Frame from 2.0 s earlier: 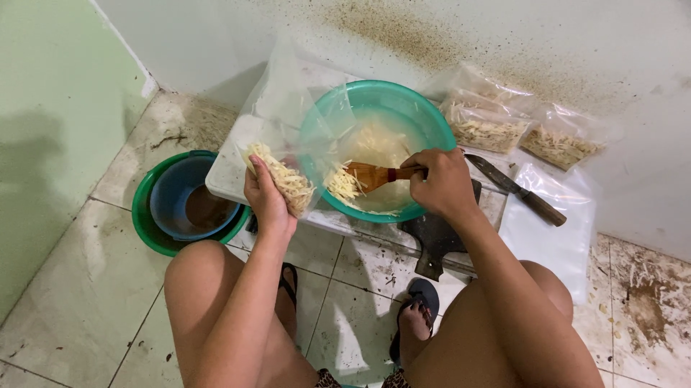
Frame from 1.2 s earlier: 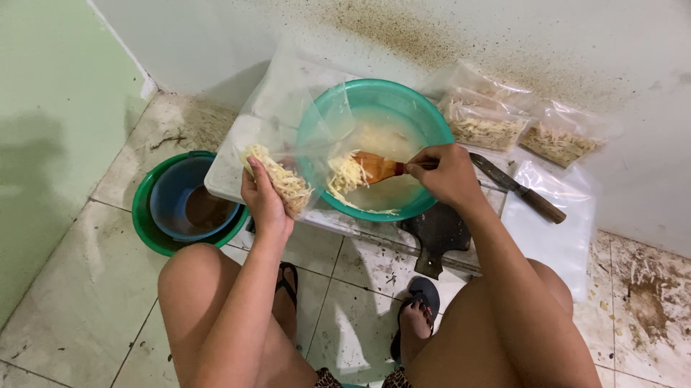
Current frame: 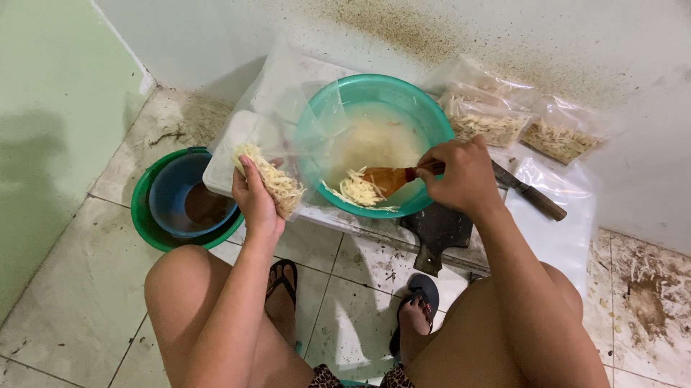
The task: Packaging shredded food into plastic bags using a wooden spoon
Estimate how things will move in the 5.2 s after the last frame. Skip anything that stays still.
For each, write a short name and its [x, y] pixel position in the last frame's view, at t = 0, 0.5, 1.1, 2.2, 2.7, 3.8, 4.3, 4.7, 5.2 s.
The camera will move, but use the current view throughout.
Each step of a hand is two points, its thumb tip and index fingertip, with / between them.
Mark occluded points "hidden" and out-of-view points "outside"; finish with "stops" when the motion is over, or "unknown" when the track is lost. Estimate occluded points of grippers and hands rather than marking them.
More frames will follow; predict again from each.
wooden spoon: [406, 175] [400, 183] [423, 161] [397, 99] [260, 119] [302, 110] [336, 98] [325, 109] [385, 102]
clear plastic bag of shredded food: [281, 138] [282, 138] [283, 139] [298, 154] [284, 145] [300, 150] [316, 155] [316, 154] [322, 156]
left hand: [240, 157]/[249, 152] [241, 158]/[248, 150] [242, 157]/[252, 152] [265, 165]/[278, 161] [251, 167]/[270, 159] [262, 167]/[282, 161] [275, 168]/[286, 159] stops
right hand: [422, 172]/[423, 166] [409, 174]/[418, 179] [437, 161]/[438, 160] [417, 92]/[424, 88] [277, 109]/[266, 98] [343, 87]/[353, 54] [385, 65]/[394, 42] [369, 93]/[376, 65] [434, 85]/[446, 50]

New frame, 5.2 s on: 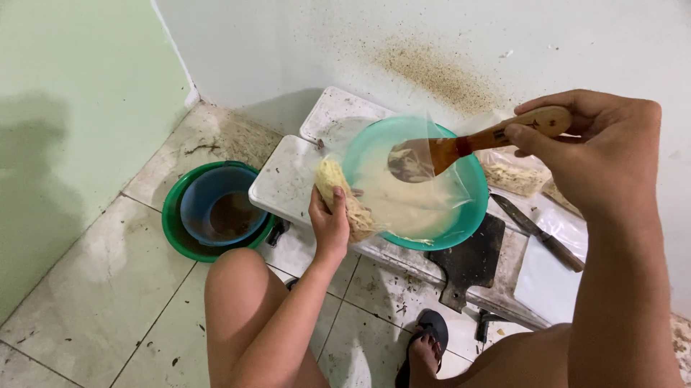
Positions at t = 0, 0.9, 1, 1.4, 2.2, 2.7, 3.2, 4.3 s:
wooden spoon: [464, 144] [451, 178] [449, 176] [475, 182] [466, 159] [459, 156] stops
clear plastic bag of shredded food: [378, 183] [387, 186] [386, 184] [392, 183] [444, 144] [441, 139] [441, 138] [443, 133]
left hand: [338, 189]/[340, 182] [344, 189]/[340, 178] [344, 189]/[338, 178] [362, 177]/[348, 158] [432, 127]/[417, 103] [437, 124]/[419, 100] [433, 123]/[415, 101] [444, 121]/[424, 87]
right hand: [514, 135]/[529, 109] [488, 172]/[496, 152] [487, 170]/[498, 147] [528, 180]/[534, 164] [504, 174]/[516, 163] [499, 170]/[509, 159] stops

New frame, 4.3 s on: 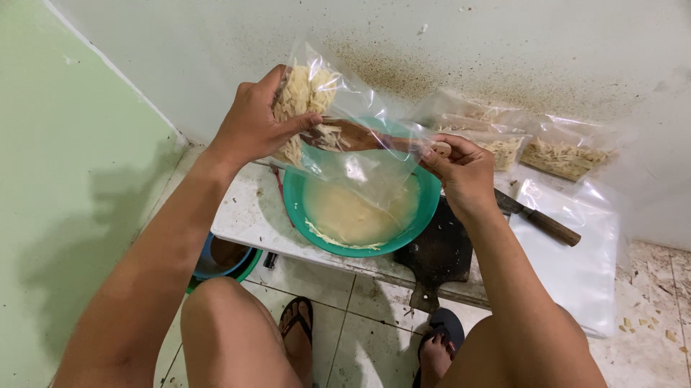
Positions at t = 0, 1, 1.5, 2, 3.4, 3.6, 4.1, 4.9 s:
wooden spoon: [380, 140] [382, 137] [384, 137] [386, 136] [386, 135] [386, 134] [374, 166] [327, 187]
clear plastic bag of shredded food: [343, 128] [348, 124] [350, 123] [352, 121] [353, 119] [353, 118] [330, 163] [317, 202]
left hand: [324, 119]/[298, 90] [327, 114]/[304, 75] [332, 114]/[304, 80] [334, 113]/[309, 79] [333, 108]/[304, 81] [333, 107]/[308, 74] [296, 155]/[287, 142] [263, 228]/[280, 212]
right hand: [427, 155]/[430, 138] [431, 152]/[434, 138] [432, 152]/[435, 137] [434, 153]/[437, 139] [434, 151]/[437, 137] [433, 153]/[437, 137] [410, 166]/[422, 145] [364, 179]/[375, 155]

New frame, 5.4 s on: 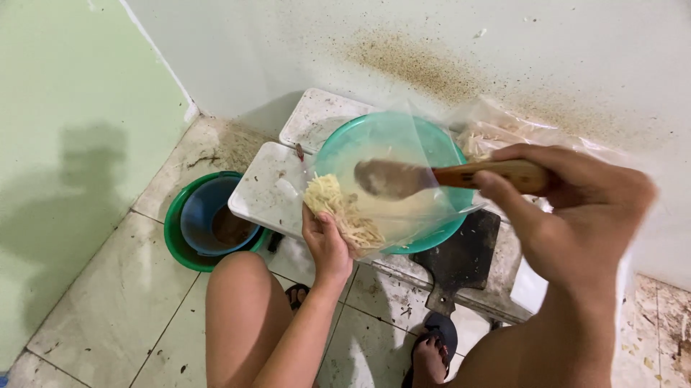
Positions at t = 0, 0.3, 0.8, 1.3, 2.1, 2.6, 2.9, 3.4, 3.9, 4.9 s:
wooden spoon: [434, 178] [435, 188] [405, 195] [409, 193] [414, 189] [433, 184] [426, 159] [422, 150] [468, 142] [473, 168]
clear plastic bag of shredded food: [369, 192] [373, 193] [376, 199] [376, 199] [378, 194] [392, 186] [395, 144] [404, 132] [357, 156] [359, 170]
left hand: [322, 212]/[324, 191] [322, 212]/[327, 197] [328, 221]/[337, 194] [333, 221]/[338, 194] [331, 215]/[331, 193] [348, 180]/[345, 154] [370, 138]/[357, 104] [392, 118]/[373, 93] [332, 151]/[310, 134] [332, 179]/[314, 158]
right hand: [486, 175]/[508, 152] [494, 178]/[512, 161] [454, 188]/[468, 156] [463, 181]/[477, 157] [453, 186]/[469, 155] [490, 171]/[493, 152] [470, 163]/[487, 144] [472, 160]/[482, 147] [524, 139]/[533, 134] [513, 144]/[520, 136]

